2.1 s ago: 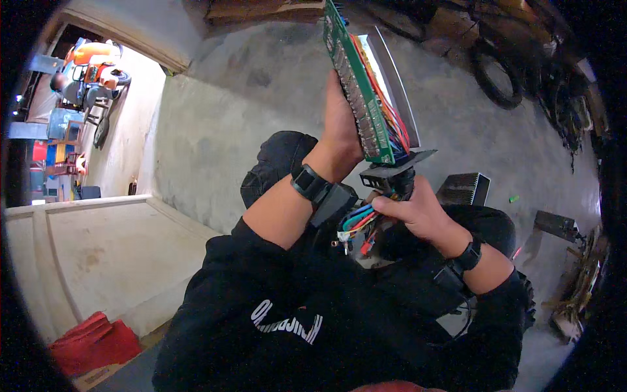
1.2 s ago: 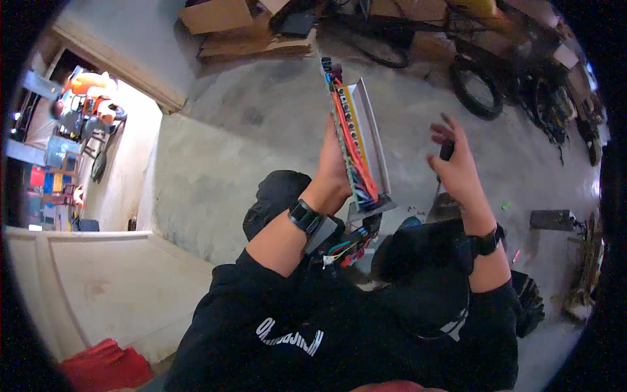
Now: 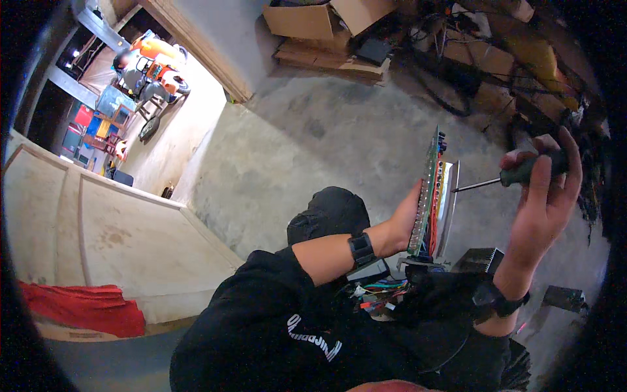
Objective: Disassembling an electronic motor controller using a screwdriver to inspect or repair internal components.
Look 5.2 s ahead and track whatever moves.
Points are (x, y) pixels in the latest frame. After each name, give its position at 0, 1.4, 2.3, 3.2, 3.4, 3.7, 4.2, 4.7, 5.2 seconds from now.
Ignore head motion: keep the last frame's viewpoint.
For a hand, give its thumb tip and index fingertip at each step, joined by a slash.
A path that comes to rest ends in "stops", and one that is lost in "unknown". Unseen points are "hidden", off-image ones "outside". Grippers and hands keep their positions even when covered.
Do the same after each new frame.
motor controller circuit board with wires: (434, 201) (428, 208) (429, 207) (427, 207) (427, 208) (426, 208) (429, 211) stops
green-handled screwdriver: (517, 174) (491, 178) (496, 164) (490, 162) (488, 162) (488, 163) (497, 169) (494, 165) (499, 164)
left hand: (425, 177)/(449, 194) (428, 178)/(446, 199) (427, 178)/(444, 199) (428, 178)/(443, 199) (426, 181)/(440, 200) (427, 183)/(441, 201) (428, 182)/(446, 202) (430, 186)/(449, 210) (429, 191)/(441, 210)
right hand: (546, 157)/(557, 131) (505, 172)/(519, 129) (495, 158)/(534, 114) (495, 156)/(532, 114) (492, 153)/(527, 112) (501, 152)/(517, 111) (498, 163)/(515, 121) stops

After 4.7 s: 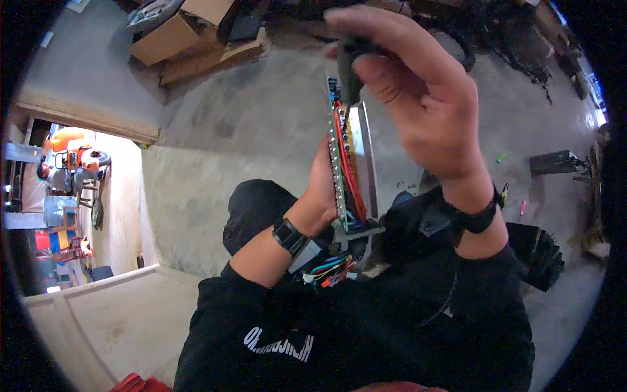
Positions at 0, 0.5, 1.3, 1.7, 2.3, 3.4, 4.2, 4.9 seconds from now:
green-handled screwdriver: (350, 78) (358, 73) (361, 72) (371, 70) (366, 70) (364, 74) (354, 83) (362, 88)
left hand: (329, 133)/(363, 146) (330, 138)/(355, 150) (331, 133)/(360, 147) (330, 130)/(360, 148) (332, 133)/(362, 148) (337, 130)/(371, 142) (332, 133)/(375, 152) (333, 127)/(372, 148)
right hand: (357, 63)/(346, 14) (361, 67)/(350, 7) (362, 66)/(348, 3) (369, 68)/(349, 7) (365, 72)/(346, 13) (369, 76)/(342, 17) (370, 94)/(351, 30) (356, 111)/(334, 42)

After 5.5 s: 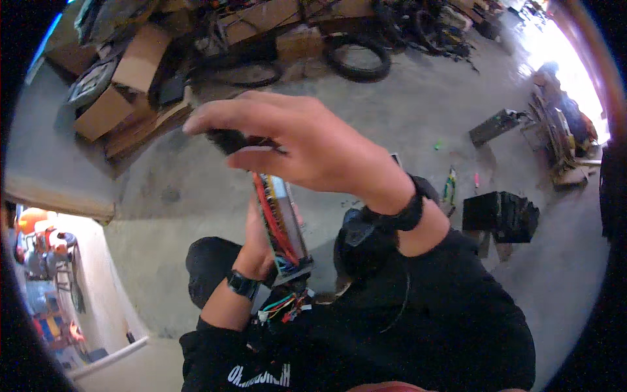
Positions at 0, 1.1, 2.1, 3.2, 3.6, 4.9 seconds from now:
motor controller circuit board with wires: (278, 218) (283, 218) (282, 213) (285, 213) (283, 210) (288, 204)
green-handled screwdriver: (235, 143) (230, 160) (248, 152) (245, 149) (247, 153) (260, 143)
left hand: (254, 191)/(286, 197) (259, 188)/(289, 195) (264, 183)/(292, 194) (269, 183)/(295, 192) (266, 186)/(294, 196) (264, 182)/(300, 195)
right hand: (242, 161)/(205, 120) (242, 172)/(199, 135) (261, 160)/(215, 124) (254, 150)/(212, 113) (256, 157)/(221, 118) (264, 160)/(235, 119)

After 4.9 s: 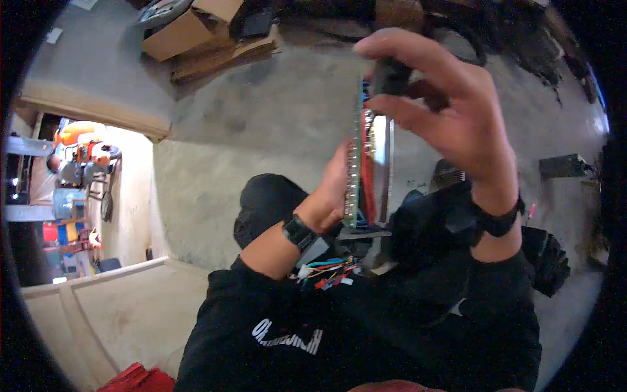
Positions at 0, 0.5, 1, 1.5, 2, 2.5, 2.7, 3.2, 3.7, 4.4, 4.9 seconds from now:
motor controller circuit board with wires: (367, 165) (367, 168) (362, 161) (361, 161) (361, 173) (343, 182) (341, 178) (340, 182) (346, 189) (351, 195) (368, 187)
green-handled screwdriver: (385, 86) (386, 83) (385, 86) (393, 70) (385, 74) (369, 98) (366, 91) (361, 87) (361, 122) (387, 81) (387, 83)
left hand: (349, 135)/(382, 160) (352, 134)/(379, 154) (354, 128)/(386, 150) (362, 152)/(369, 163) (351, 141)/(376, 165) (351, 173)/(369, 172) (350, 175)/(366, 173) (351, 171)/(360, 175) (355, 168)/(362, 176) (359, 167)/(368, 178) (359, 144)/(387, 163)
right hand: (381, 107)/(367, 51) (386, 70)/(380, 15) (397, 91)/(373, 32) (373, 86)/(374, 28) (367, 94)/(354, 31) (366, 119)/(342, 53) (362, 117)/(354, 53) (370, 113)/(346, 53) (368, 150)/(340, 100) (361, 102)/(369, 29) (385, 105)/(347, 33)

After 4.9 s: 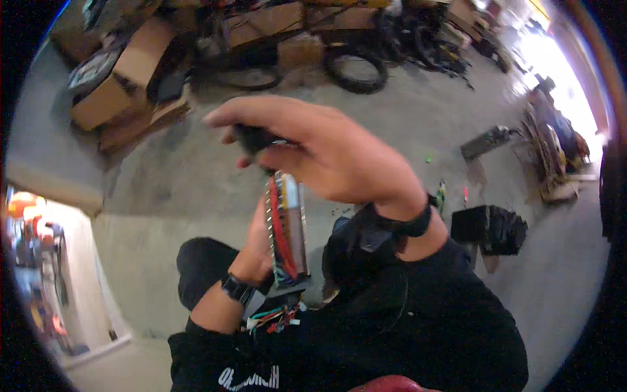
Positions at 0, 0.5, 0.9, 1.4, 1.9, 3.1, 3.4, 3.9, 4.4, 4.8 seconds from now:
motor controller circuit board with wires: (285, 225) (292, 209) (298, 197) (258, 177) (251, 186) (250, 182) (263, 186) (261, 200) (271, 203) (272, 206)
green-handled screwdriver: (257, 145) (266, 142) (328, 103) hidden hidden (316, 134) (316, 151) (295, 162) (288, 168) (287, 174)
left hand: (268, 191)/(297, 201) (276, 186)/(305, 191) (276, 183)/(302, 186) (238, 170)/(265, 164) (223, 181)/(251, 169) (226, 174)/(253, 169) (238, 180)/(266, 179) (238, 179)/(268, 181) (243, 180)/(270, 177) (248, 179)/(275, 172)
right hand: (262, 162)/(219, 115) (266, 159)/(250, 109) (332, 85)/(347, 42) (314, 166)/(317, 165) (315, 223)/(319, 221) (299, 127)/(301, 123) (292, 137)/(293, 133) (268, 163)/(267, 152) (273, 169)/(264, 160) (281, 170)/(272, 162)

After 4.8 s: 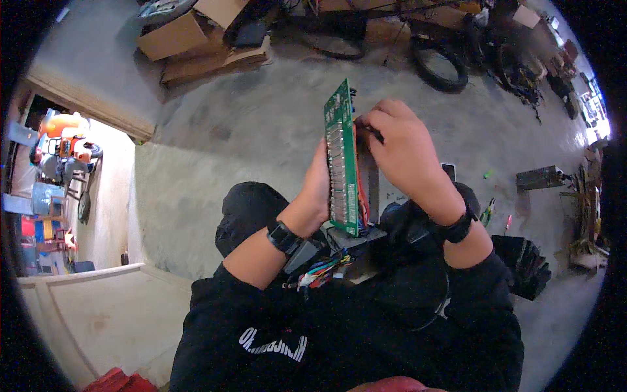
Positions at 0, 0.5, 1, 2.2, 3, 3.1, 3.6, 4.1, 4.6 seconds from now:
green-handled screwdriver: (380, 137) (401, 149) (415, 149) (443, 103) (411, 108) (409, 108) (413, 112) (404, 105) (406, 114)
left hand: (333, 133)/(361, 134) (335, 136)/(359, 138) (338, 138)/(365, 138) (321, 140)/(350, 154) (334, 140)/(361, 159) (334, 140)/(362, 158) (346, 141)/(376, 153) (350, 143)/(377, 154) (352, 142)/(376, 155)
right hand: (374, 131)/(368, 121) (371, 136)/(365, 127) (371, 142)/(367, 132) (439, 86)/(477, 48) (422, 112)/(461, 64) (420, 111)/(456, 63) (415, 109)/(429, 61) (417, 98)/(417, 60) (410, 107)/(415, 69)

